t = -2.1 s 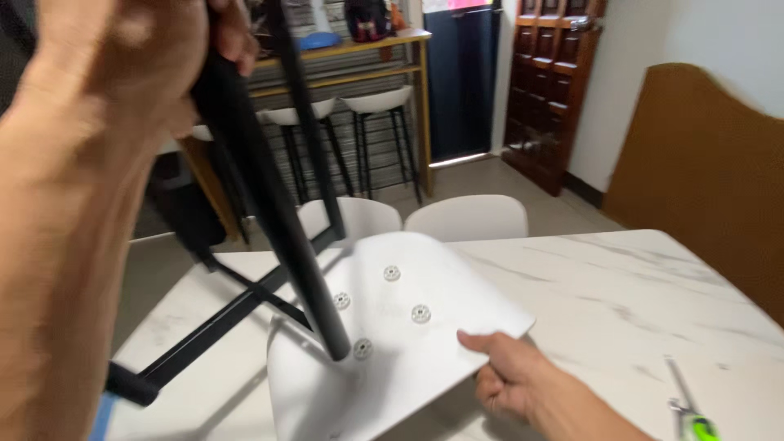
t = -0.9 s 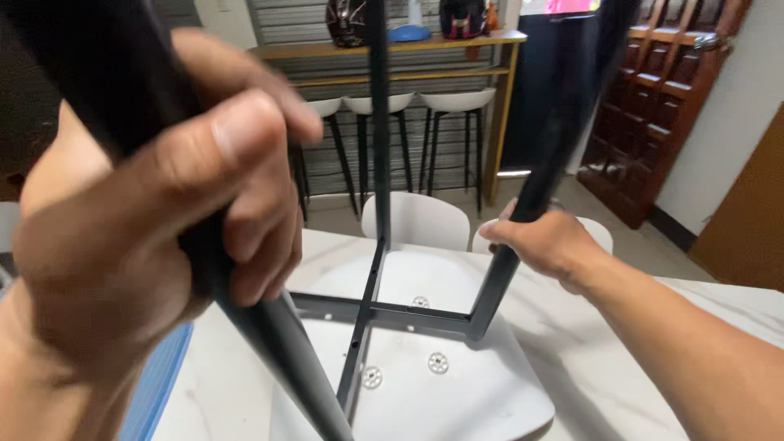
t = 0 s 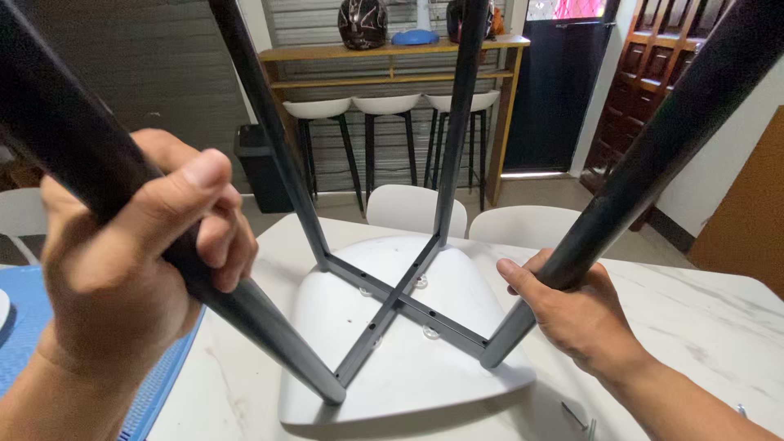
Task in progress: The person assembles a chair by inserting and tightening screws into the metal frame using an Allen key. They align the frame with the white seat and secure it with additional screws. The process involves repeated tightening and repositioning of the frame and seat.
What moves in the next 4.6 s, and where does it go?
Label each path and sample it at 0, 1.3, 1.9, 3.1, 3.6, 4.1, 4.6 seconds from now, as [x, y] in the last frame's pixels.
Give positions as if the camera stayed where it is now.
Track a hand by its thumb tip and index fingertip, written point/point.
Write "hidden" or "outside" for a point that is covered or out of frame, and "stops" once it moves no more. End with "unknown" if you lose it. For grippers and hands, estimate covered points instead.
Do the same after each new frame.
black metal chair leg frame: [398, 294] [397, 318] [401, 305] [408, 314] [391, 314] [395, 315] [401, 310]
silver screw: hidden outside outside outside [588, 439] [495, 381] [405, 325]
left hand: [215, 167]/[225, 215] [194, 181]/[210, 218] [214, 192]/[222, 225] [237, 246]/[235, 241] [184, 314]/[208, 319] [374, 365]/[362, 349] [381, 378]/[380, 368]
right hand: [499, 268]/[515, 299] [496, 292]/[520, 324] [493, 292]/[516, 325] outside [600, 440]/[598, 436] [440, 334]/[434, 337] [419, 314]/[416, 325]

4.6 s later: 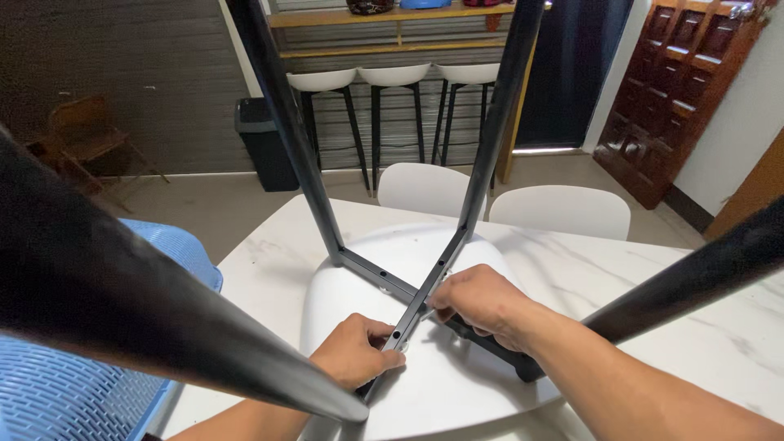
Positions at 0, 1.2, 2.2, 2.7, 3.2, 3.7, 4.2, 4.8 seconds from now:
black metal chair leg frame: [419, 298] [406, 289] [396, 288] [411, 293] [415, 296] [413, 296] [415, 299] [405, 299]
silver screw: [425, 315] [393, 336] [391, 339] [396, 333] stops
left hand: [397, 365]/[395, 353] [403, 356]/[400, 365] [397, 357]/[398, 361] [398, 354]/[400, 354] [402, 331]/[403, 344] [400, 335]/[401, 327] [401, 336]/[401, 324] [405, 329]/[402, 316]
right hand: [438, 302]/[434, 312] [401, 320]/[399, 327] [399, 330]/[402, 327] [408, 311]/[423, 313] [446, 312]/[423, 300] [446, 321]/[422, 322] [427, 292]/[425, 291] [407, 302]/[407, 297]

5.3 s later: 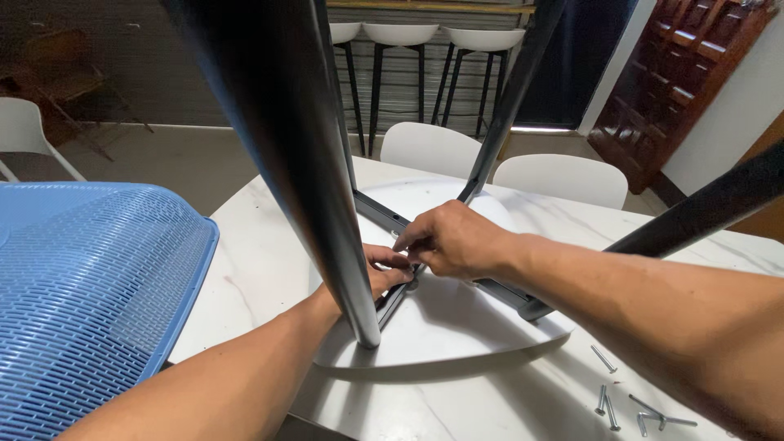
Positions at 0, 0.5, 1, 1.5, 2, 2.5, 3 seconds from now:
left hand: [413, 277]/[413, 266] [412, 273]/[413, 264] [413, 268]/[413, 270] [406, 275]/[405, 273] [400, 276]/[406, 274] [396, 277]/[402, 285] [397, 299]/[390, 282]
right hand: [417, 259]/[401, 248] [409, 257]/[417, 251] [410, 266]/[419, 264] [403, 266]/[400, 246] [401, 253]/[410, 258] [385, 258]/[408, 256] [397, 255]/[400, 256]

